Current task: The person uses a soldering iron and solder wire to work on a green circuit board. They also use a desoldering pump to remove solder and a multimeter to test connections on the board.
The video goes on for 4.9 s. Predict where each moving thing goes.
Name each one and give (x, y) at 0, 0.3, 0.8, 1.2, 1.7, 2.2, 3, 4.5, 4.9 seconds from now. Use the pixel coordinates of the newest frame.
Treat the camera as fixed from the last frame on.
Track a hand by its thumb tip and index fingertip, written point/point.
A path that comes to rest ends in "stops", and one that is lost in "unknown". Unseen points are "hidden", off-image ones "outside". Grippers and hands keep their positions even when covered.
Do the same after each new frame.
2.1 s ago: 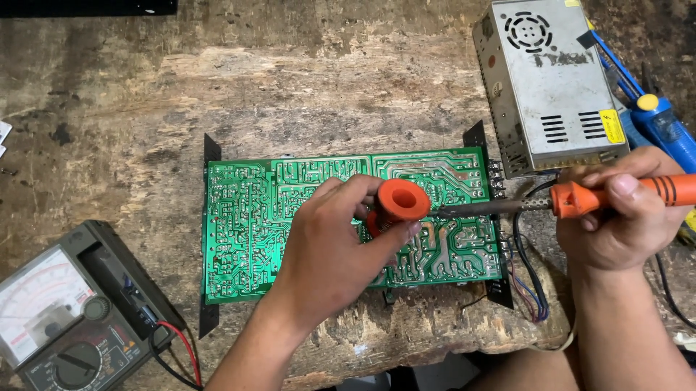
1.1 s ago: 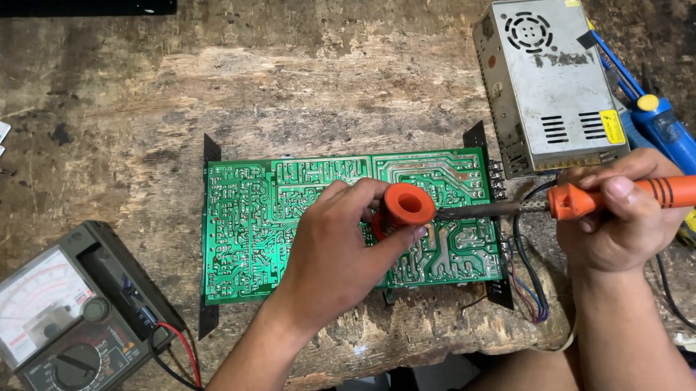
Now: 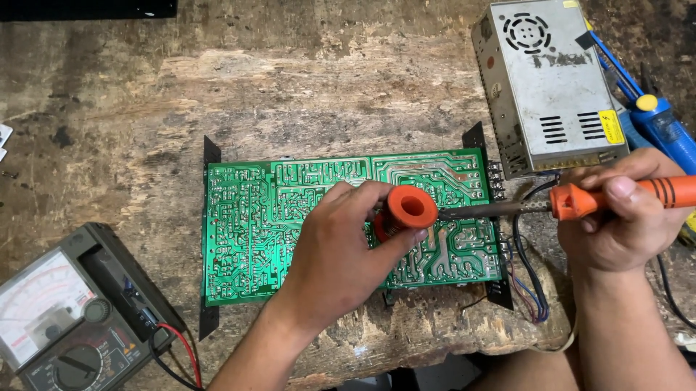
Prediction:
orange soldering iron: (576, 201) (580, 198) (571, 201) (568, 202) (568, 202) (568, 199) (566, 198) (507, 206) (523, 196)
orange spool of solder wire: (406, 212) (404, 210) (400, 212) (404, 213) (407, 213) (406, 214) (408, 215) (451, 240) (451, 249)
left hand: (422, 237)/(404, 210) (420, 234)/(404, 207) (415, 239)/(396, 211) (418, 238)/(402, 214) (422, 237)/(408, 211) (416, 237)/(405, 212) (418, 239)/(404, 211) (465, 267)/(439, 211) (460, 272)/(452, 218)
right hand: (611, 180)/(606, 183) (619, 178)/(614, 181) (607, 184)/(597, 179) (605, 184)/(594, 179) (605, 182)/(592, 182) (604, 179)/(594, 181) (603, 180)/(597, 177) (496, 244)/(496, 218) (508, 229)/(511, 215)

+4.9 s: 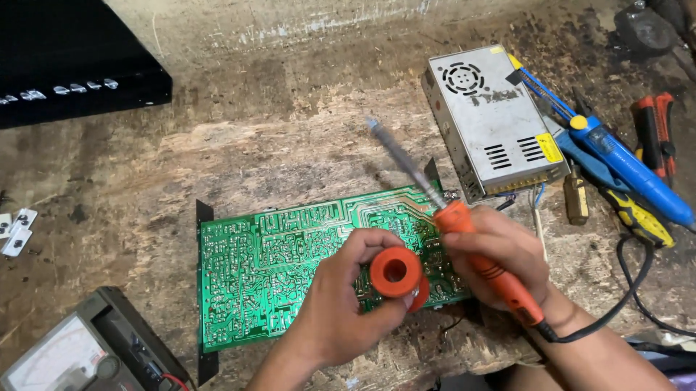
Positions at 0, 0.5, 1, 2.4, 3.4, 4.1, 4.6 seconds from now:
orange soldering iron: (457, 223) (447, 227) (520, 191) outside outside (552, 214) (532, 241)
orange spool of solder wire: (399, 276) (403, 273) (374, 266) (144, 240) stops
blue and yellow desoldering pump: (586, 130) (586, 130) (586, 130) (370, 328) (479, 370) (257, 174) (254, 196)
left hand: (410, 295)/(400, 249) (414, 294)/(402, 246) (378, 285)/(371, 237) outside outside (217, 207)/(245, 177) (196, 242)/(232, 169)
right hand: (451, 252)/(448, 240) (437, 257)/(442, 242) (488, 238)/(502, 210) outside outside (611, 222)/(567, 202) (571, 238)/(548, 225)

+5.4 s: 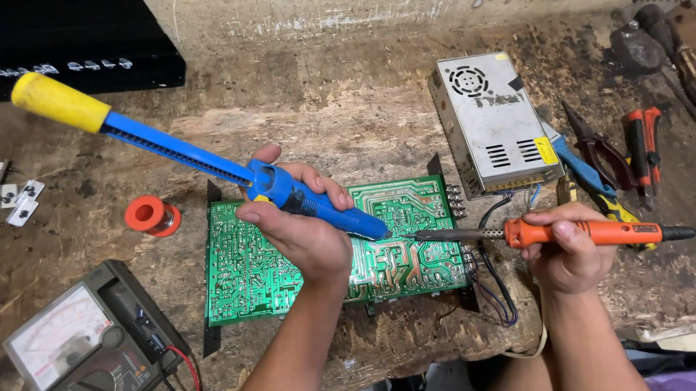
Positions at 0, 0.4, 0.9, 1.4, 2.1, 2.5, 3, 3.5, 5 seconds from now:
orange soldering iron: (524, 234) (523, 235) (521, 233) (522, 233) (535, 238) (632, 208) outside (595, 300) (482, 344)
blue and yellow desoldering pump: (269, 184) (271, 183) (273, 182) (285, 190) (288, 199) (405, 302) (385, 282) (337, 231) (303, 171)
left hand: (244, 213)/(280, 152) (242, 212)/(281, 152) (245, 211)/(284, 151) (258, 228)/(295, 160) (274, 228)/(302, 175) (468, 347)/(441, 292) outside (314, 276)/(397, 188) (290, 186)/(299, 140)
right hand: (558, 228)/(537, 218) (558, 231)/(535, 218) (556, 229)/(533, 219) (556, 227)/(534, 218) (574, 228)/(550, 223) outside/(658, 199) outside (614, 349)/(605, 303) (499, 383)/(484, 345)

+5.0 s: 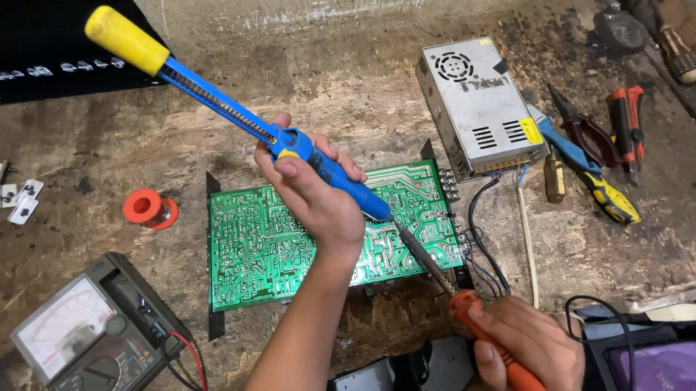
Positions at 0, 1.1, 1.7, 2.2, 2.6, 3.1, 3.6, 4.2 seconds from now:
orange soldering iron: (470, 310) (637, 272) (583, 281) (534, 232) (524, 252) (522, 251) (521, 249) (586, 219)
blue and yellow desoldering pump: (291, 148) outside (516, 389) (278, 138) (275, 144) (287, 149) (317, 160) (288, 180)
left hand: (278, 160)/(287, 120) outside/(468, 379) outside/(524, 354) (255, 151)/(279, 116) (243, 168)/(274, 115) (263, 174)/(287, 120) (306, 183)/(318, 134) (259, 223)/(297, 145)
right hand: (486, 344)/(472, 311) outside/(657, 277) (651, 349)/(590, 283) (569, 250)/(556, 228) (562, 261)/(548, 249) (558, 257)/(544, 246) (558, 257)/(540, 246) (600, 268)/(601, 237)

